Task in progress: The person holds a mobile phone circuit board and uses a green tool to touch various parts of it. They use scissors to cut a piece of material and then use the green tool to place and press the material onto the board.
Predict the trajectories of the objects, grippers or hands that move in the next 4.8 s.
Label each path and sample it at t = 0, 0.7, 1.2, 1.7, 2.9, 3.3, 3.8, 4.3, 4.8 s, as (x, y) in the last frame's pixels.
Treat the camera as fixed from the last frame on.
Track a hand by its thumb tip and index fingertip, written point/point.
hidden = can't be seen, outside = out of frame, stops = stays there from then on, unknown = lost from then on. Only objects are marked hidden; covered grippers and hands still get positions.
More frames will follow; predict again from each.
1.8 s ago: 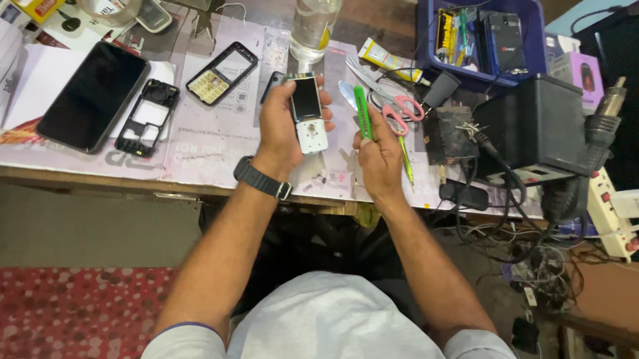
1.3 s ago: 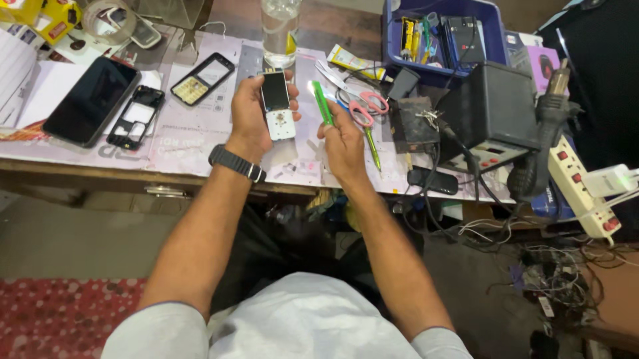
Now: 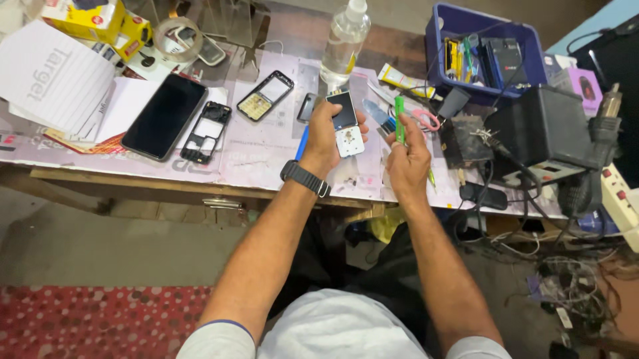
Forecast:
green utility knife: (400, 122) (375, 140) (379, 127) (392, 129) (383, 131) (380, 115) stops
left hand: (336, 107)/(351, 109) (334, 105)/(340, 98) (336, 104)/(344, 101) (341, 104)/(345, 95) (347, 104)/(352, 101) (330, 88)/(353, 102) (339, 90)/(355, 96) (320, 85)/(346, 84) (311, 83)/(364, 89)
right hand: (397, 147)/(401, 118) (377, 155)/(376, 137) (383, 152)/(374, 135) (386, 153)/(380, 139) (383, 148)/(386, 133) (360, 146)/(368, 128) (357, 142)/(358, 141) (341, 154)/(354, 127) (348, 153)/(360, 127)

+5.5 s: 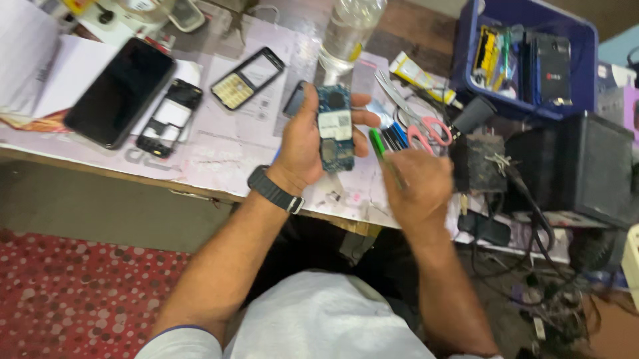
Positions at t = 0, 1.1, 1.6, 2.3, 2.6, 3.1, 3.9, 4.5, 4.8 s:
mobile phone circuit board with screen: (335, 128) (330, 149) (329, 148) (329, 146) (329, 146) (337, 145) (339, 147) stops
green utility knife: (380, 150) (380, 150) (380, 150) (394, 160) (378, 171) (394, 151) (386, 150) (388, 155) (386, 157)
left hand: (302, 83)/(366, 98) (325, 107)/(351, 120) (315, 105)/(352, 120) (312, 108)/(349, 112) (311, 107)/(349, 116) (323, 114)/(350, 123) (333, 113)/(352, 128) (341, 114)/(358, 130) (341, 115)/(358, 132)
right hand: (385, 163)/(388, 154) (387, 166)/(396, 163) (392, 137)/(393, 128) (406, 158)/(395, 156) (391, 181)/(378, 165) (389, 179)/(387, 147) (384, 177)/(380, 151) (382, 179)/(376, 156) (382, 180)/(374, 157)

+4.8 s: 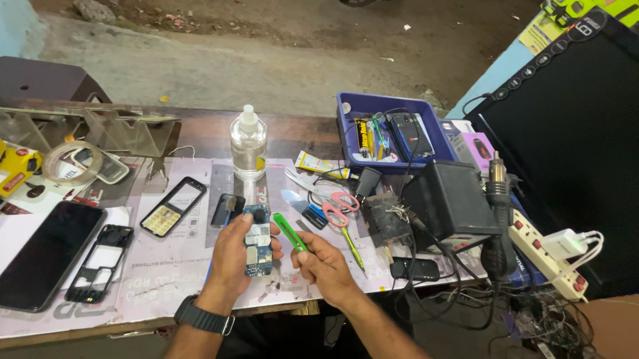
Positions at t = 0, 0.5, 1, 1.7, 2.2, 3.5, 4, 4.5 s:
green utility knife: (292, 235) (291, 236) (288, 234) (287, 235) (288, 229) (311, 255) (297, 258) (299, 258)
right hand: (302, 254)/(291, 236) (301, 255)/(292, 237) (300, 253)/(290, 235) (299, 253)/(290, 236) (302, 251)/(293, 232) (313, 260)/(310, 243) (299, 263)/(294, 248) (299, 263)/(296, 249)

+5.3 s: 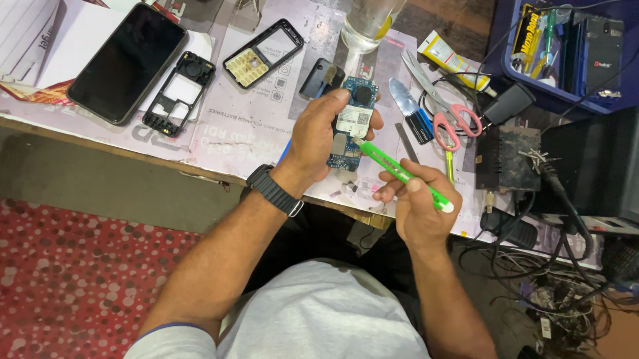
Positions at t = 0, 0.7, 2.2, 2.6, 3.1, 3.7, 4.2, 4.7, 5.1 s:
green utility knife: (405, 177) (401, 175) (399, 171) (398, 179) (394, 183) (395, 181) (394, 184) (396, 177) (396, 175)
right hand: (415, 182)/(403, 164) (410, 180)/(398, 164) (418, 171)/(398, 161) (410, 184)/(398, 170) (404, 188)/(393, 173) (407, 183)/(395, 172) (404, 185)/(392, 174) (413, 175)/(396, 166) (413, 174)/(393, 165)

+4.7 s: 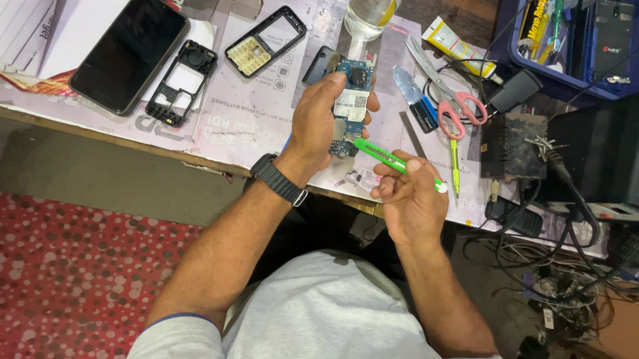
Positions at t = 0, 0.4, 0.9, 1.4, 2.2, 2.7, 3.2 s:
green utility knife: (399, 166) (399, 164) (398, 164) (400, 168) (401, 156) (403, 168) (400, 144)
left hand: (337, 73)/(370, 79) (336, 72)/(370, 77) (337, 73)/(372, 80) (337, 74)/(373, 79) (338, 73)/(374, 80) (331, 67)/(371, 72) (317, 62)/(364, 64)
right hand: (417, 163)/(399, 155) (416, 162)/(397, 154) (417, 162)/(397, 156) (410, 173)/(400, 158) (420, 157)/(401, 149) (417, 173)/(405, 158) (375, 175)/(399, 133)

